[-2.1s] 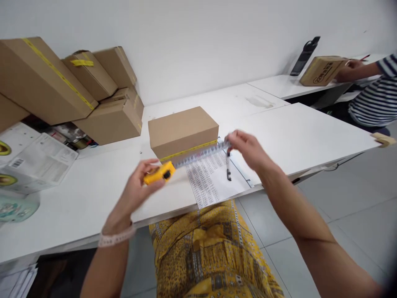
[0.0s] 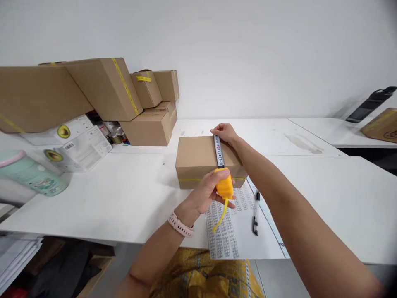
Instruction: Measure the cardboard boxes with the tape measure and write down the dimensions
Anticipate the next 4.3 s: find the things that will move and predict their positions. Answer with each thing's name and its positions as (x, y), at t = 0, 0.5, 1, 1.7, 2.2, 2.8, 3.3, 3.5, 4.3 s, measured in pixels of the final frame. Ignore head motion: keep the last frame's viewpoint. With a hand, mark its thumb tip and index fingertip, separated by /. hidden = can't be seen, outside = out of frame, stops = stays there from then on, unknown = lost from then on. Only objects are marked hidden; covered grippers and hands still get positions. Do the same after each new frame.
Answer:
yellow tape measure: (224, 184) (225, 196) (228, 195) (171, 178) (203, 208) (220, 219) (222, 217) (221, 220) (223, 240)
cardboard box with yellow tape stripe: (208, 161) (208, 161) (208, 161) (213, 160) (217, 150) (217, 152) (216, 152) (217, 153) (210, 160)
left hand: (231, 170)/(230, 176) (233, 182)/(231, 186) (237, 180)/(235, 186) (176, 174)/(174, 167) (211, 209)/(208, 191) (231, 222)/(224, 207) (233, 225)/(226, 206) (232, 232)/(225, 209) (231, 262)/(226, 225)
right hand: (211, 131)/(215, 133) (210, 134)/(215, 136) (209, 133)/(214, 136) (249, 149)/(244, 144) (242, 129)/(234, 131) (233, 134)/(220, 126) (230, 136)/(219, 126) (234, 134)/(224, 124) (230, 172)/(231, 161)

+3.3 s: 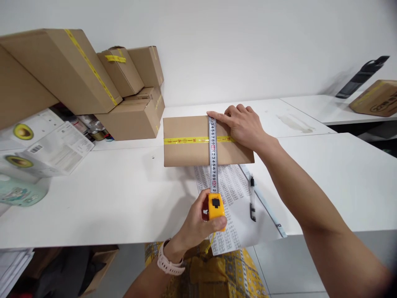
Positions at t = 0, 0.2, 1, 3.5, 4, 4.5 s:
yellow tape measure: (216, 211) (215, 214) (218, 232) (197, 198) stops
cardboard box with yellow tape stripe: (207, 142) (207, 143) (200, 152) (202, 149) stops
left hand: (227, 219)/(220, 198) (228, 226)/(219, 201) (228, 253)/(221, 216) unknown
right hand: (220, 123)/(208, 113) (224, 120)/(213, 110) (223, 162)/(223, 150) (191, 287)/(197, 251) (202, 248)/(203, 240) (243, 185)/(252, 183)

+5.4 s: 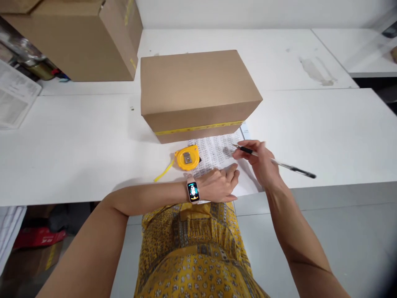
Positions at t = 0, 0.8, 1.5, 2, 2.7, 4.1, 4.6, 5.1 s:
black and clear pen: (275, 161) (262, 161) (266, 160) (268, 160) stops
right hand: (256, 142)/(240, 147) (230, 154)/(237, 157) (231, 154)/(240, 163) (233, 154)/(241, 162) (233, 154)/(242, 162) stops

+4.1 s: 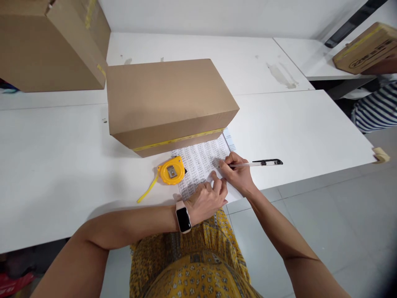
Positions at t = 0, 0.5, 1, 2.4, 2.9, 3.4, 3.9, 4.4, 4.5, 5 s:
yellow tape measure: (172, 171) (172, 171) (172, 171) (176, 169) (181, 178) (63, 101) (25, 106) (68, 96) (71, 97) (76, 128)
black and clear pen: (251, 164) (252, 163) (253, 163) (216, 171) (206, 173) stops
left hand: (226, 199)/(223, 178) (225, 199)/(223, 179) (226, 199)/(223, 178) (186, 179)/(181, 158) (190, 199)/(186, 168) (34, 82)/(74, 93) (7, 84)/(46, 99) (54, 69)/(81, 92) (52, 69)/(81, 93) (53, 140)/(103, 120)
right hand: (220, 162)/(228, 169) (221, 162)/(229, 168) (221, 161)/(229, 167) (226, 159)/(218, 154) (212, 160)/(198, 169) (234, 50)/(239, 75) (217, 75)/(223, 84) (209, 77)/(213, 88) (209, 77)/(214, 89) (221, 46)/(224, 65)

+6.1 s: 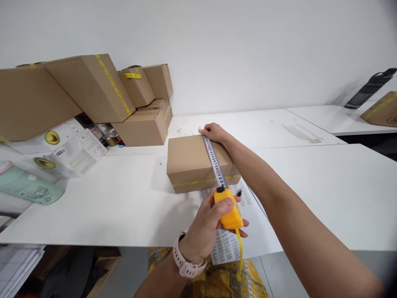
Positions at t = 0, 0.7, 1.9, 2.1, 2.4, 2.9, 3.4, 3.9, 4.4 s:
yellow tape measure: (228, 209) (164, 206) (212, 217) (212, 216) (213, 211) (212, 210) (211, 211) (209, 220) (213, 232)
cardboard box with yellow tape stripe: (202, 162) (202, 162) (204, 144) (203, 143) (202, 142) (202, 142) (202, 142) (201, 145) (204, 161)
left hand: (233, 199)/(233, 196) (176, 208)/(166, 188) (222, 219)/(217, 202) (221, 219)/(216, 202) (222, 214)/(218, 198) (220, 213)/(215, 199) (219, 216)/(215, 200) (220, 235)/(213, 207) (224, 250)/(216, 218)
right hand: (199, 132)/(207, 135) (253, 130)/(246, 137) (221, 119)/(216, 122) (218, 121)/(206, 118) (214, 121)/(203, 120) (216, 122)/(204, 120) (216, 121)/(204, 121) (209, 126)/(206, 119) (214, 172)/(213, 159)

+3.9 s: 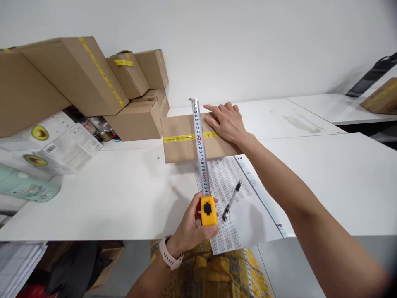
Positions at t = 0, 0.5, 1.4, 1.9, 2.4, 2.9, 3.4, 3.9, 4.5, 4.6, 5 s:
yellow tape measure: (208, 213) (213, 224) (216, 237) (197, 202) (191, 198) stops
cardboard box with yellow tape stripe: (200, 137) (203, 154) stops
black and clear pen: (231, 200) (231, 200) (231, 200) (240, 206) (304, 216) (285, 203) (276, 199) stops
left hand: (220, 227)/(213, 200) (224, 241)/(216, 210) (224, 257)/(208, 206) (197, 209)/(203, 192) (258, 257)/(251, 218) (252, 256)/(248, 217) (253, 249)/(249, 216) stops
right hand: (207, 117)/(204, 110) (213, 165)/(212, 152) (225, 219)/(222, 219) (235, 192)/(233, 187) (272, 199)/(274, 202) (244, 192)/(249, 198) (244, 194)/(248, 197) (245, 195)/(254, 202) stops

